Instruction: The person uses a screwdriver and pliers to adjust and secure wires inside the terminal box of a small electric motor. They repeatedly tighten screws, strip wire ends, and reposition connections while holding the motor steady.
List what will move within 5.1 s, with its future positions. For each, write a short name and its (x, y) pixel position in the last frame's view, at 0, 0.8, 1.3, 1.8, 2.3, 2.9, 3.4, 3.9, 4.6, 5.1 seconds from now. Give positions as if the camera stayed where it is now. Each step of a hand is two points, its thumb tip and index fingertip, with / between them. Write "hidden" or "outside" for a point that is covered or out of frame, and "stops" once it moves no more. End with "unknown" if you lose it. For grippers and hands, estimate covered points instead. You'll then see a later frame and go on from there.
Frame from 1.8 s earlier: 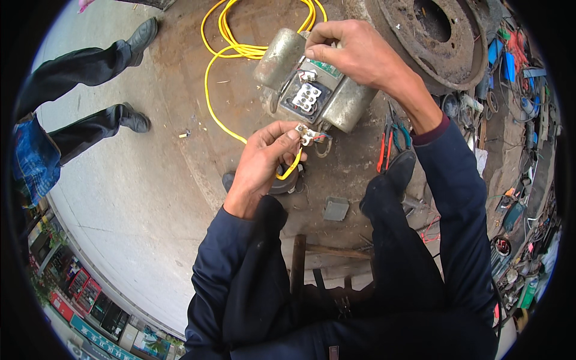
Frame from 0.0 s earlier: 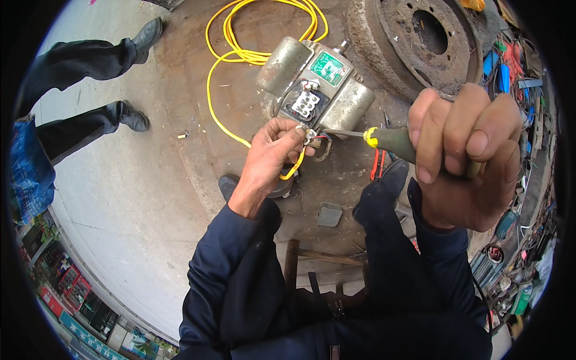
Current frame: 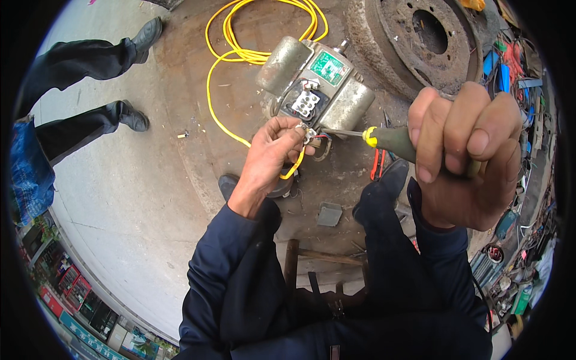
yellow cable with terminal connector: (293, 169) (298, 169) (302, 170) (302, 167) (301, 167) (299, 167) (300, 167) (265, 168) (213, 143) (218, 157)
dark green and yellow screwdriver: (389, 140) (374, 134) (356, 145) (383, 127) (380, 121) (371, 112) (366, 131) (349, 137) hidden hidden
short grey motor cord with wire ends: (327, 148) (328, 147) (325, 151) (324, 147) (324, 148) (325, 148) (326, 148) (322, 156) (322, 147) (328, 136)
left hand: (299, 128)/(301, 125) (301, 125)/(311, 126) (300, 128)/(306, 131) (298, 129)/(304, 130) (297, 130)/(302, 131) (295, 129)/(302, 130) (296, 129)/(305, 128) (261, 134)/(271, 123) (237, 143)/(230, 135) (326, 144)/(323, 132)
right hand: (520, 163)/(477, 153) (497, 132)/(451, 129) (452, 143)/(415, 160) (399, 119)/(414, 85) (407, 114)/(403, 95) (393, 127)/(396, 95) (339, 131)/(336, 109) (323, 138)/(327, 131) (322, 120)/(324, 114) (323, 115)/(324, 110)

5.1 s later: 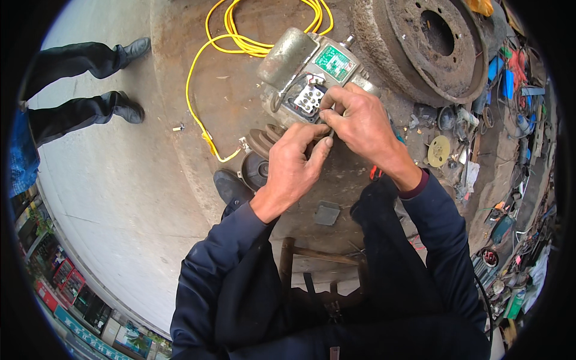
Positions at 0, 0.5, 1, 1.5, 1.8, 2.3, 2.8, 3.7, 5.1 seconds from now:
dark green and yellow screwdriver: hidden hidden hidden hidden (358, 112) (368, 103) (331, 104) (327, 110) (380, 91)
short grey motor cord with wire ends: (330, 133) (330, 128) (330, 125) (328, 124) (333, 121) (333, 118) stops
left hand: (328, 142)/(325, 129) (335, 135)/(330, 133) (339, 134)/(334, 135) (333, 131)/(331, 131) (334, 131)/(328, 119) (334, 130)/(329, 116) (333, 130)/(330, 115) (336, 129)/(332, 114) (335, 125)/(331, 113)
right hand: (326, 112)/(327, 106) (325, 111)/(327, 106) (328, 110)/(332, 106) (328, 111)/(332, 104) (335, 108)/(336, 98) (492, 96)/(448, 50) (400, 67)/(379, 43) (336, 99)/(336, 90) (428, 57)/(418, 14)

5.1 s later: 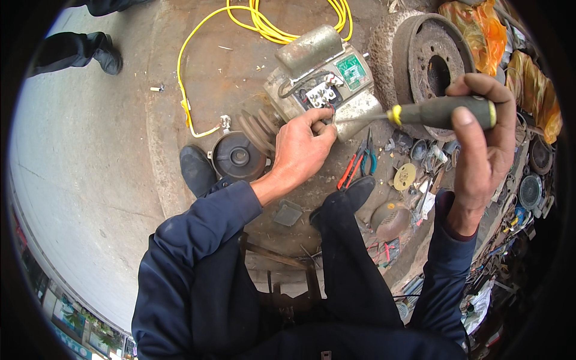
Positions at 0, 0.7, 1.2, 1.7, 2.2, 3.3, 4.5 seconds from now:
dark green and yellow screwdriver: (412, 113) (388, 103) (382, 102) (374, 105) (381, 107) (375, 107) (427, 183)
right hand: (463, 104)/(466, 70) (420, 103)/(426, 85) (412, 111)/(417, 92) (393, 108)/(410, 78) (385, 123)/(408, 83) (388, 111)/(408, 81) (353, 112)/(350, 102)

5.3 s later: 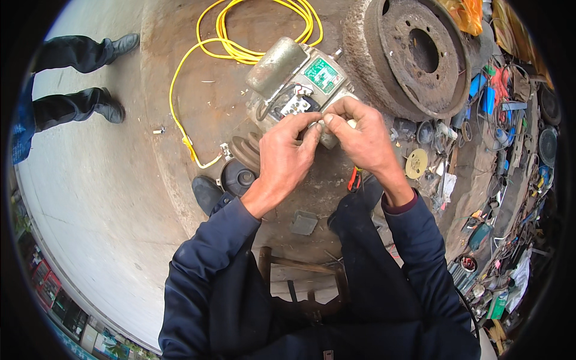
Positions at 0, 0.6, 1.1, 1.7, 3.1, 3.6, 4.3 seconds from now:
dark green and yellow screwdriver: (359, 178) (378, 167) (355, 172) (327, 172) stops
orange and black utility knife: (354, 178) (354, 178) (354, 178) (359, 160) (358, 138) stops
short grey motor cord with wire ends: (321, 122) (317, 121) (304, 126) (307, 138) (306, 145) stops
left hand: (318, 128)/(317, 115) (314, 124)/(313, 123) (302, 124)/(302, 117) (306, 122)/(305, 120) (309, 118)/(310, 119) (308, 118)/(309, 119) (309, 120)/(310, 124)
right hand: (328, 117)/(327, 117) (338, 99)/(334, 110) (347, 133)/(344, 136) (348, 171)/(361, 164) (326, 143)/(329, 123) stops

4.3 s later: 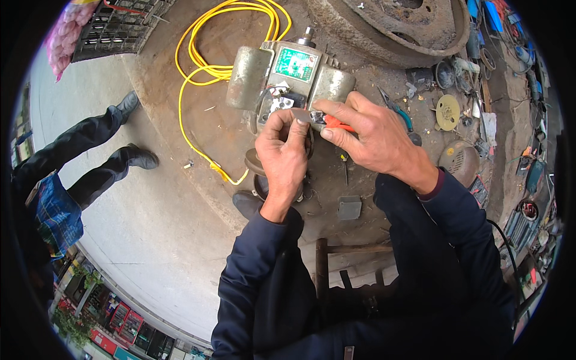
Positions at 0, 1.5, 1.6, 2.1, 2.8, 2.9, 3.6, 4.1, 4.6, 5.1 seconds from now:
orange and black utility knife: (336, 122) (340, 125) (339, 124) (343, 122) (351, 100) (342, 100) (317, 95) (306, 105) (310, 117) (323, 120)
short grey motor cord with wire ends: (311, 141) (311, 143) (311, 143) (312, 141) (312, 141) (312, 141) (313, 116) (313, 111) (311, 108) (316, 136)
right hand: (327, 135)/(322, 108) (329, 138)/(324, 111) (330, 137)/(324, 111) (333, 135)/(328, 111) (329, 115)/(325, 99) (323, 115)/(320, 104) (320, 101)/(326, 91) (318, 106)/(328, 98) (330, 115)/(344, 98) (338, 123)/(343, 105)

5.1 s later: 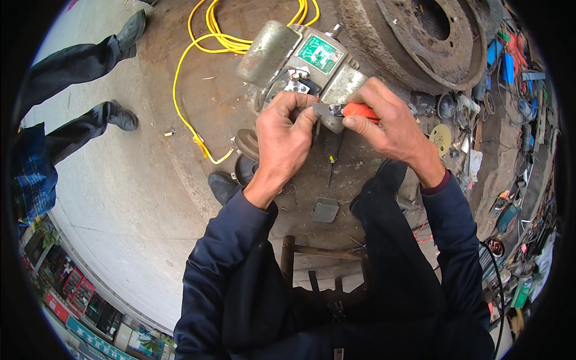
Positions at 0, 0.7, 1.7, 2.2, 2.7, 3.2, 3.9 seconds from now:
orange and black utility knife: (358, 112) (386, 85) (361, 98) (351, 162) (353, 175) (404, 116) hidden
short grey motor cord with wire ends: (317, 130) (316, 132) (315, 133) (314, 130) (313, 130) (319, 109) (328, 110)
right hand: (346, 122)/(354, 106) (377, 83)/(381, 78) (363, 95)/(359, 101) (343, 121)/(325, 135) (338, 127)/(321, 143) (408, 78)/(389, 84) (350, 119)/(345, 92)

